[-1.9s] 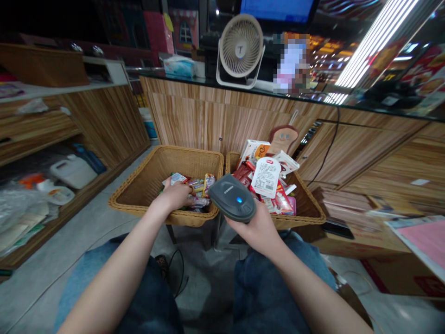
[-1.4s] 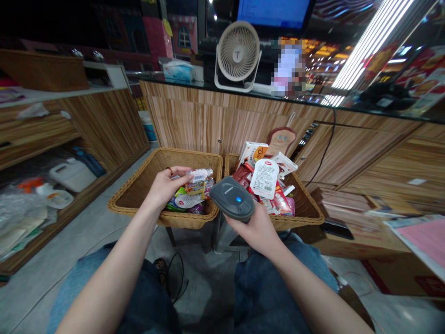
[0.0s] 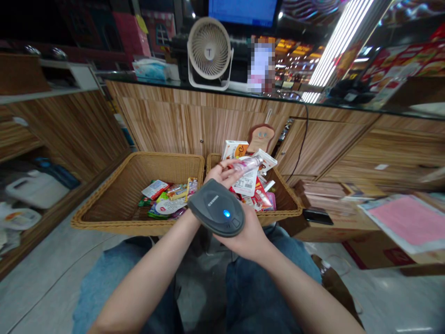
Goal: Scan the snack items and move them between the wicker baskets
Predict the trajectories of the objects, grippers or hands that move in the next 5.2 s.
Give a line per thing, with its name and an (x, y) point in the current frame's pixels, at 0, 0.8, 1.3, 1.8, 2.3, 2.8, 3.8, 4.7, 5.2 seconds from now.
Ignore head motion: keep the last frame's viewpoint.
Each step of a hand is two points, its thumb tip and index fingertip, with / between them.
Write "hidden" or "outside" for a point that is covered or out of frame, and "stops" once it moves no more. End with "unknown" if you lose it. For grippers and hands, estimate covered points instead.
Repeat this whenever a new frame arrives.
gray barcode scanner: (217, 208) (220, 195) (218, 198) (216, 200) (208, 202) (209, 203) (228, 195) (218, 197) (218, 197)
small white and red box: (155, 189) (155, 189) (155, 189) (159, 189) (159, 172) (168, 169) hidden hidden hidden
left hand: (244, 174)/(239, 163) (152, 177)/(148, 166) (170, 188)/(161, 185) (170, 187)/(164, 177) (161, 184)/(165, 158) (171, 182)/(172, 155) (185, 175)/(186, 157) (167, 192)/(164, 195) (167, 203)/(167, 194)
right hand: (209, 225)/(211, 215) (208, 212)/(212, 212) (209, 217)/(210, 213) (209, 218)/(207, 214) (206, 219)/(201, 209) (207, 221)/(203, 211) (218, 211)/(220, 208) (211, 214)/(210, 209) (211, 214)/(210, 209)

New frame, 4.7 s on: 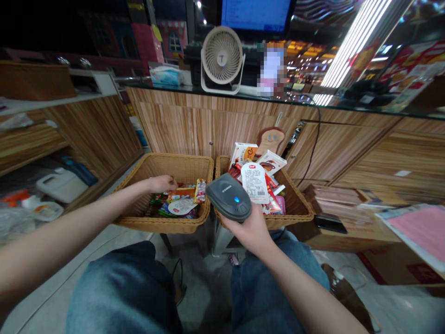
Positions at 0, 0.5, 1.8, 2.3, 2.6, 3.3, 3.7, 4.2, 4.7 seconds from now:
gray barcode scanner: (229, 198) (228, 198) (214, 209) (219, 207) (234, 195) (234, 195) (228, 199) (222, 204) (225, 206)
orange snack bar: (182, 192) (184, 191) hidden (227, 170) (227, 170) (227, 170) (227, 170) (227, 170) hidden
small clear pink candy jar: (200, 190) (200, 190) (200, 190) (200, 190) (200, 190) (200, 187) (186, 176) (186, 177) (227, 160)
left hand: (177, 191)/(174, 194) (177, 202)/(177, 193) unknown
right hand: (221, 214)/(221, 209) (221, 214)/(221, 209) (213, 228)/(210, 221) (217, 223)/(217, 216) (227, 211)/(226, 207) (227, 209)/(226, 207) (222, 215)/(219, 206) (219, 223)/(214, 212) (222, 223)/(220, 214)

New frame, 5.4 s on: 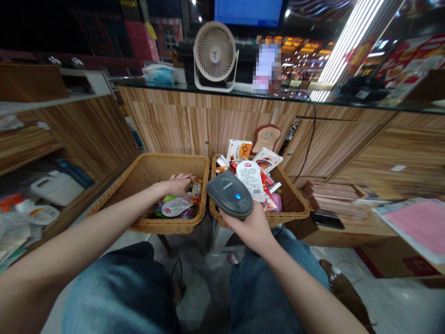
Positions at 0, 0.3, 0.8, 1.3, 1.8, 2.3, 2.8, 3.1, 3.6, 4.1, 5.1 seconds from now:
gray barcode scanner: (230, 195) (229, 196) (225, 200) (201, 214) (202, 212) (206, 223) (227, 226) (221, 224) (224, 220) (220, 219) (212, 210)
orange snack bar: (197, 188) (197, 189) (167, 180) (150, 181) (156, 180) (175, 172) (232, 179) stops
white snack pouch with red logo: (176, 207) (176, 207) (176, 207) (176, 207) (176, 207) (176, 207) (176, 207) (176, 207) (183, 203) (184, 204) (176, 177)
left hand: (192, 203)/(199, 178) (192, 207)/(199, 195) (171, 176)/(170, 179) (159, 180)/(159, 175) (155, 184)/(156, 175) (170, 170)/(168, 167) (201, 175)/(203, 158) (185, 195)/(181, 180) (179, 219)/(179, 208) (175, 218)/(181, 208) (163, 187)/(172, 162)
right hand: (222, 211)/(221, 207) (221, 212)/(220, 208) (213, 216)/(215, 215) (184, 231)/(193, 243) (186, 227)/(192, 244) (189, 241)/(196, 254) (205, 242)/(212, 255) (202, 241)/(208, 255) (205, 235)/(211, 251) (204, 236)/(212, 249) (210, 226)/(211, 222)

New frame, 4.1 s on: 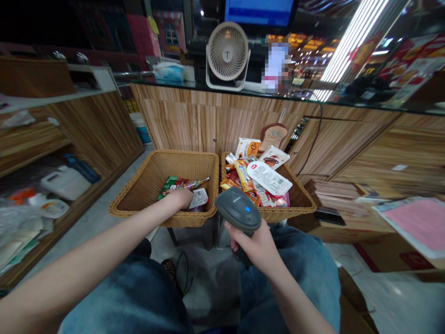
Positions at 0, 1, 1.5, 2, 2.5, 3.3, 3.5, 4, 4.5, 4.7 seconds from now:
gray barcode scanner: (238, 211) (230, 202) (245, 205) (246, 201) (244, 203) (218, 219) (217, 220) (225, 218) (236, 212) (242, 206)
white snack pouch with red logo: (196, 199) (199, 172) (282, 154) (282, 161) hidden hidden hidden hidden hidden hidden
bright green snack packet: (182, 195) (182, 195) (182, 195) (182, 195) (182, 195) (182, 182) (182, 183) (206, 170) (252, 160) (250, 159)
left hand: (187, 211)/(191, 202) (181, 181)/(190, 158) (256, 163)/(265, 141) (194, 176)/(200, 160) (172, 211)/(191, 194) (170, 192)/(189, 170) (175, 194)/(189, 169) (197, 184)/(210, 155) (247, 166)/(253, 142) (222, 166)/(224, 149)
right hand: (225, 225)/(232, 237) (228, 217)/(229, 213) (234, 218)/(236, 205) (234, 216)/(237, 210) (232, 217)/(238, 217) (219, 233)/(221, 230) (218, 235)/(218, 230) (225, 232)/(229, 228) (233, 225)/(237, 222) (236, 220)/(237, 213)

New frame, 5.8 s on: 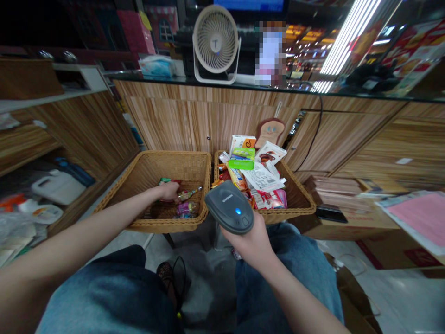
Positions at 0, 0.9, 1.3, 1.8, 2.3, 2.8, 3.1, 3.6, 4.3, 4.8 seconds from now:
gray barcode scanner: (229, 207) (224, 206) (220, 207) (212, 216) (212, 218) (224, 221) (226, 220) (234, 214) (231, 213) (225, 212)
long-necked bottle of colorful candy: (187, 195) (174, 166) (180, 169) (184, 174) (192, 171) (257, 162) (290, 194) stops
pink candy container with clear dome: (187, 208) (187, 208) (187, 208) (187, 208) (187, 208) (187, 208) (187, 208) (187, 208) (185, 208) (183, 173)
left hand: (180, 204)/(181, 195) (163, 166)/(177, 171) (170, 173)/(182, 173) (170, 175)/(185, 176) (186, 175)/(188, 176) (257, 159)/(253, 162) (252, 160)/(253, 158) (187, 171)/(186, 165) (188, 214)/(186, 208) (187, 173)/(184, 172)
right hand: (221, 223)/(223, 221) (216, 224)/(215, 217) (214, 225)/(212, 218) (208, 232)/(209, 228) (209, 236)/(210, 228) (218, 237)/(228, 234) (219, 236)/(229, 232) (223, 230)/(226, 223) (221, 229)/(223, 224) (217, 227)/(219, 222)

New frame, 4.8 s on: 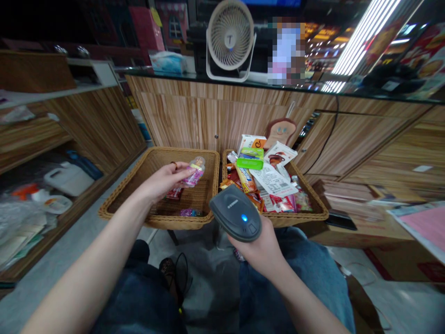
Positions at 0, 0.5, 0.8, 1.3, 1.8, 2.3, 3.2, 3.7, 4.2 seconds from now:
gray barcode scanner: (236, 213) (228, 214) (228, 215) (224, 218) (223, 220) (230, 225) (248, 222) (251, 219) (247, 217)
pink candy container with clear dome: (194, 172) (192, 173) (190, 174) (189, 178) (190, 178) (206, 173) (288, 164) stops
dark red snack packet: (175, 192) (175, 192) (175, 192) (175, 192) (175, 192) (175, 192) (175, 192) (175, 192) (184, 181)
left hand: (197, 172)/(193, 170) (188, 167)/(199, 171) (183, 166)/(199, 172) (184, 170)/(194, 174) (184, 169)/(196, 176) (208, 167)/(207, 171) (206, 157)/(202, 150) (187, 196)/(176, 192) (195, 186)/(184, 187)
right hand: (227, 229)/(229, 224) (222, 231)/(222, 226) (222, 232)/(222, 227) (218, 233)/(220, 228) (218, 236)/(220, 231) (224, 243)/(228, 233) (236, 235)/(240, 229) (234, 232)/(234, 221) (234, 230)/(235, 222)

